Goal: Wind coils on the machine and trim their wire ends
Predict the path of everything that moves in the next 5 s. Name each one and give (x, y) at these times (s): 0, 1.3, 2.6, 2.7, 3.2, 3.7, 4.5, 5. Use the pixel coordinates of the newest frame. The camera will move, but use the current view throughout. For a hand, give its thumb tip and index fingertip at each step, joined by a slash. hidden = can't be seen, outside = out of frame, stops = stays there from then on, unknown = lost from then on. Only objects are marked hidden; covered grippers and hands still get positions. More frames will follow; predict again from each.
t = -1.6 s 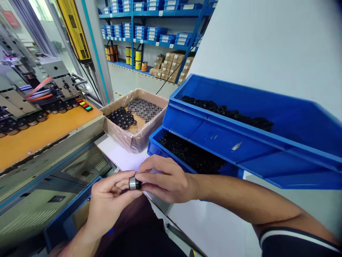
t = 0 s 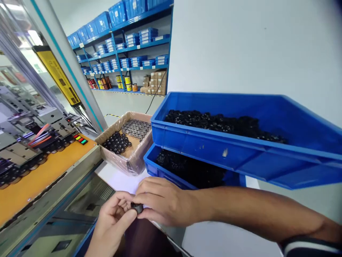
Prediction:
silver stator core: hidden hidden hidden hidden (122, 193) (128, 208) (125, 211) (125, 211)
black plastic end cap: hidden hidden hidden hidden (131, 179) (131, 209) (129, 212) (129, 212)
right hand: (139, 218)/(135, 201) (165, 166)/(165, 170) (171, 167)/(169, 171) (170, 165)/(168, 169) (139, 180)/(134, 180) (133, 213)/(132, 218) (134, 216)/(126, 206) (134, 217)/(126, 207)

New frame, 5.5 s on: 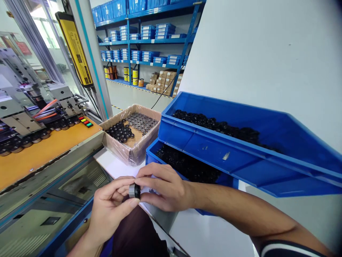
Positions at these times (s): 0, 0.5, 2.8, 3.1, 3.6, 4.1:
silver stator core: (132, 191) (132, 190) (123, 194) (120, 191) (130, 192) (132, 193)
black plastic end cap: (137, 191) (137, 191) (127, 193) (117, 192) (127, 193) (129, 193)
black plastic end cap: hidden hidden hidden (180, 121) (135, 191) (137, 192)
left hand: (139, 198)/(136, 180) (139, 199)/(136, 181) (133, 201)/(129, 185) (129, 198)/(123, 181) (140, 200)/(134, 182) (143, 202)/(137, 183)
right hand: (141, 196)/(135, 187) (140, 195)/(136, 187) (191, 122)/(193, 126) (183, 128)/(180, 125) (140, 194)/(138, 197) (141, 196)/(137, 189)

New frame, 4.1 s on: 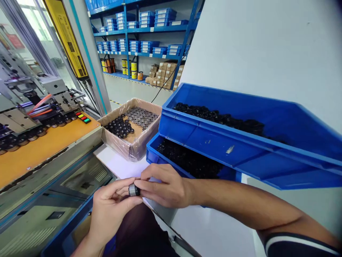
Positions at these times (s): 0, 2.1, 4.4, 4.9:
left hand: (143, 199)/(137, 180) (127, 114)/(126, 112) unknown
right hand: (141, 194)/(137, 186) (178, 165)/(174, 167) outside outside

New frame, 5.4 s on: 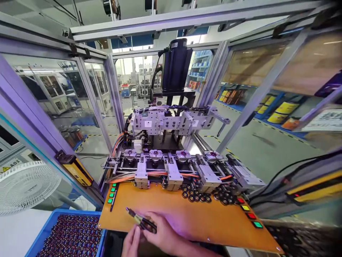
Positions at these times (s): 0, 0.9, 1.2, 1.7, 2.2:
black-handled wire cutters: (142, 221) (159, 202) (159, 167) (139, 146) (139, 146)
right hand: (145, 232)/(139, 220) (164, 206)/(156, 213) (159, 173)/(155, 174) (135, 149)/(137, 150) (134, 149)/(137, 149)

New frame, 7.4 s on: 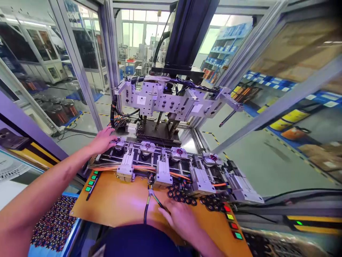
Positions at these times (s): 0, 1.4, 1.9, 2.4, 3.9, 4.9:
copper-wound stator: (116, 141) (114, 195) (116, 197) stops
copper-wound stator: (147, 146) (123, 197) (118, 193) stops
copper-wound stator: (179, 151) (179, 151) (179, 151) (177, 147) (124, 196) (124, 196)
copper-wound stator: (213, 158) (213, 158) (208, 152) (209, 152) (131, 199) (131, 199)
unwound stator with black caps: hidden hidden hidden hidden (169, 198) (121, 141)
left hand: (116, 144)/(118, 141) (117, 199)/(118, 201) (172, 152)/(172, 146) (179, 154)/(181, 146) (120, 212)/(120, 204) (123, 209)/(116, 187)
right hand: (162, 207)/(164, 211) (127, 207)/(125, 207) (215, 153)/(215, 150) (213, 151)/(214, 149) (168, 201)/(164, 202) (122, 145)/(121, 147)

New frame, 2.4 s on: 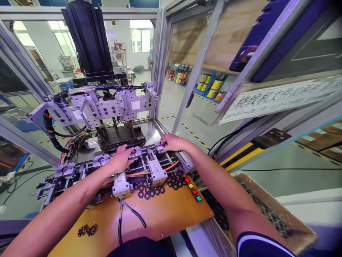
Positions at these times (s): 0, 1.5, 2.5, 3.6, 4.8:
copper-wound stator: (134, 152) (95, 234) stops
copper-wound stator: (162, 144) (104, 232) stops
unwound stator with black caps: hidden (136, 209) (62, 178) (64, 174) (120, 229)
left hand: (133, 160)/(133, 152) outside/(83, 252) (93, 253)/(76, 233) (85, 249)/(75, 233) (103, 252)/(108, 230)
right hand: (158, 145)/(159, 143) (135, 214)/(133, 216) (65, 182)/(64, 185) (72, 174)/(66, 175) (123, 234)/(121, 234)

